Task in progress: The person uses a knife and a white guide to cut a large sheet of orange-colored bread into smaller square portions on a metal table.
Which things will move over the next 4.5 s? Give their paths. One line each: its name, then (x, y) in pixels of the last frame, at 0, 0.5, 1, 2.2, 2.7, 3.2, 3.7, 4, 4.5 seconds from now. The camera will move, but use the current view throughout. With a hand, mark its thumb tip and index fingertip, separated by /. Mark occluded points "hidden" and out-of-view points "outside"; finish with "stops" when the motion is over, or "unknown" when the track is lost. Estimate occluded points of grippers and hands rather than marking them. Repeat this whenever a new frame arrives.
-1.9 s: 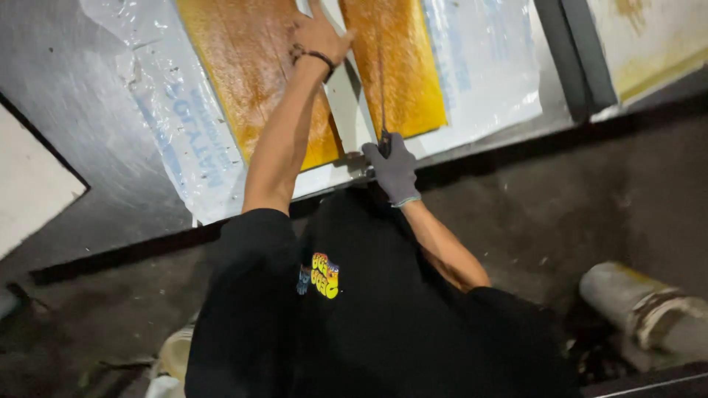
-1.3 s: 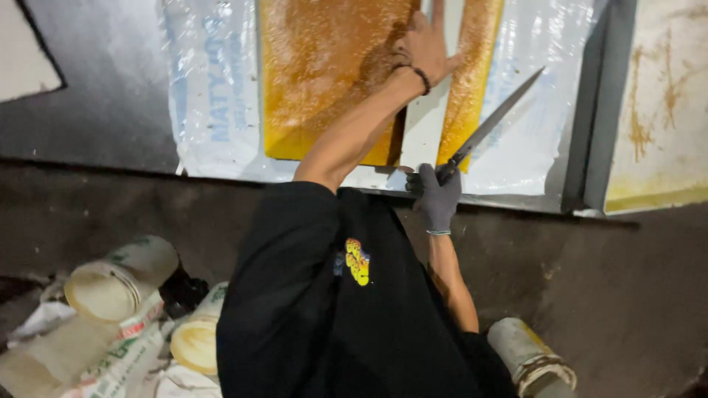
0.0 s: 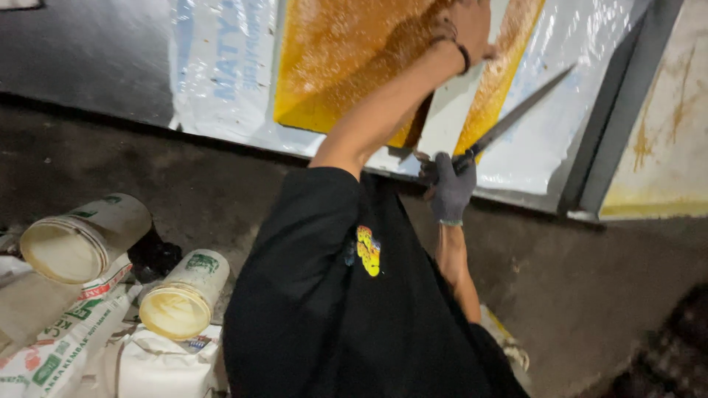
long knife with black handle: (511, 117) (511, 114) (507, 110) (493, 9) (476, 31) (441, 100) (425, 122) (412, 146) (399, 163)
long white cutting guide: (462, 72) (454, 75) (446, 78) (430, 24) (418, 35) (407, 28) (397, 38) (391, 41) (384, 26)
right hand: (442, 155)/(449, 156) (441, 150)/(448, 151) (462, 160)/(473, 150) (469, 47)/(491, 26) (460, 59)/(471, 46) (433, 122)/(445, 102) (415, 153)/(426, 135) (401, 176)/(409, 160) (382, 202)/(396, 184)

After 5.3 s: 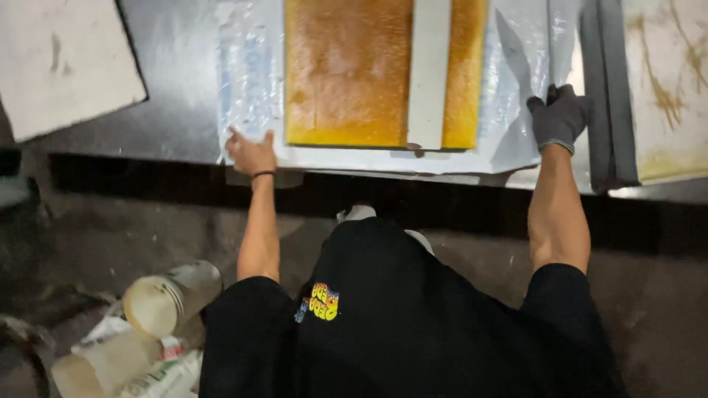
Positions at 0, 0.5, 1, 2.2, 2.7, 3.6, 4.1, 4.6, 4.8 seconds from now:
long knife with black handle: (550, 50) (565, 15) (589, 180) (451, 182) (480, 194) (496, 209) (488, 211) (361, 97) (362, 98)
long white cutting guide: (430, 50) (443, 31) (506, 107) (376, 92) (397, 115) (382, 83) (365, 90) (350, 96) (365, 89)
large orange sheet of bread: (383, 53) (396, 40) (454, 89) (365, 70) (375, 98) (351, 60) stops
white plastic sheet with blue print: (393, 66) (403, 46) (459, 102) (382, 115) (390, 133) (307, 60) stops
left hand: (274, 136)/(231, 131) (261, 137)/(246, 141) (276, 72)/(270, 74) (256, 107)/(242, 96) (268, 49)/(261, 53) (365, 102)/(381, 64) unknown
right hand: (530, 104)/(551, 99) (549, 80)/(560, 80) (550, 209)/(561, 214) (400, 212)/(409, 214) (428, 215)/(439, 217) (442, 220)/(460, 222) (430, 219)/(440, 222) (318, 146)/(332, 150) (320, 141)/(333, 145)

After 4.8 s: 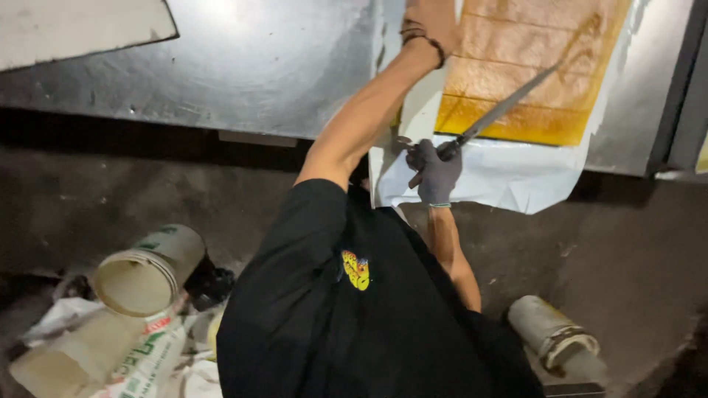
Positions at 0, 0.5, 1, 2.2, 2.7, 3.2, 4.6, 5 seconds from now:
long knife with black handle: (498, 111) (499, 106) (490, 105) (479, 110) (469, 100) (468, 48) outside outside
long white cutting guide: (426, 72) (442, 63) (442, 53) (434, 68) (418, 55) (396, 8) outside outside
left hand: (453, 26)/(441, 9) (448, 21)/outside (444, 20)/outside (388, 153)/(391, 125) (385, 145)/(380, 115) (406, 44)/outside (379, 35)/outside (378, 30)/outside
right hand: (424, 140)/(437, 148) (425, 138)/(431, 145) (420, 137)/(429, 142) (419, 139)/(423, 143) (410, 135)/(415, 140) (426, 96)/(438, 88) outside outside

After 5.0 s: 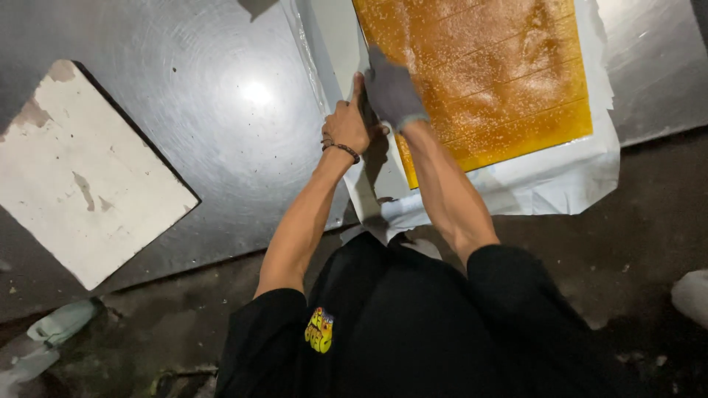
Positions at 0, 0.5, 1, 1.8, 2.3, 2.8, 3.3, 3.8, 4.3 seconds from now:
long knife with black handle: (366, 42) (386, 93) (392, 119) (411, 188) (421, 215) (434, 224) (432, 125) (465, 119) (459, 113)
long white cutting guide: (354, 72) (360, 82) (362, 95) (366, 118) (369, 126) (371, 120) (370, 107) (397, 96) (395, 95)
left hand: (383, 130)/(354, 71) (372, 124)/(359, 68) (383, 128)/(356, 67) (377, 125)/(356, 82) (379, 120)/(353, 99) (378, 110)/(354, 92) (384, 87)/(349, 48) (409, 68)/(369, 40) (406, 66)/(362, 39)
right hand: (370, 71)/(373, 55) (388, 114)/(391, 100) (395, 148)/(398, 131) (416, 216)/(419, 196) (423, 239)/(426, 216) (446, 280)/(452, 255) (398, 187)/(413, 187) (413, 176)/(426, 177) (411, 174)/(422, 175)

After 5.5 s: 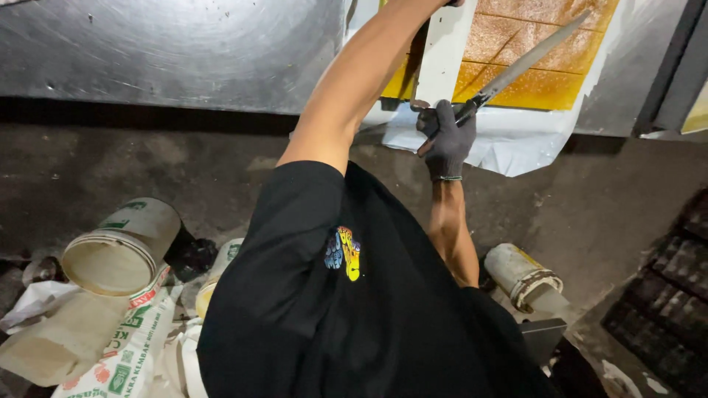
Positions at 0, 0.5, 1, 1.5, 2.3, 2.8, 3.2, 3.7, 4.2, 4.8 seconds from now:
long knife with black handle: (515, 70) (517, 69) (528, 44) outside outside outside outside (446, 43) (439, 81) (418, 130)
long white cutting guide: hidden hidden hidden outside outside outside outside outside outside (383, 7)
right hand: (444, 102)/(450, 106) (446, 102)/(451, 106) (464, 97)/(477, 88) outside outside outside (450, 25)/outside (434, 79)/(446, 55) (428, 114)/(436, 93) (410, 158)/(419, 137)

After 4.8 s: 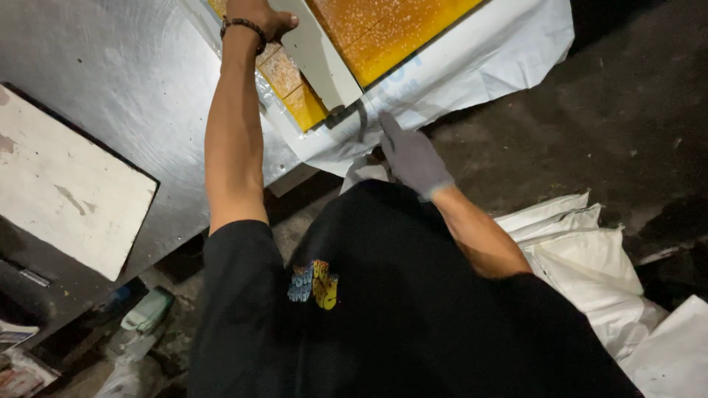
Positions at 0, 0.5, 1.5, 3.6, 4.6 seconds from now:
long knife with black handle: (374, 108) (403, 152) outside outside outside
long white cutting guide: (305, 35) (304, 34) outside (349, 3) outside
left hand: (293, 15)/(273, 13) (284, 11)/(272, 21) outside outside outside
right hand: (383, 137)/(385, 110) (425, 200)/(426, 172) (385, 68)/(402, 59) (371, 20)/outside outside

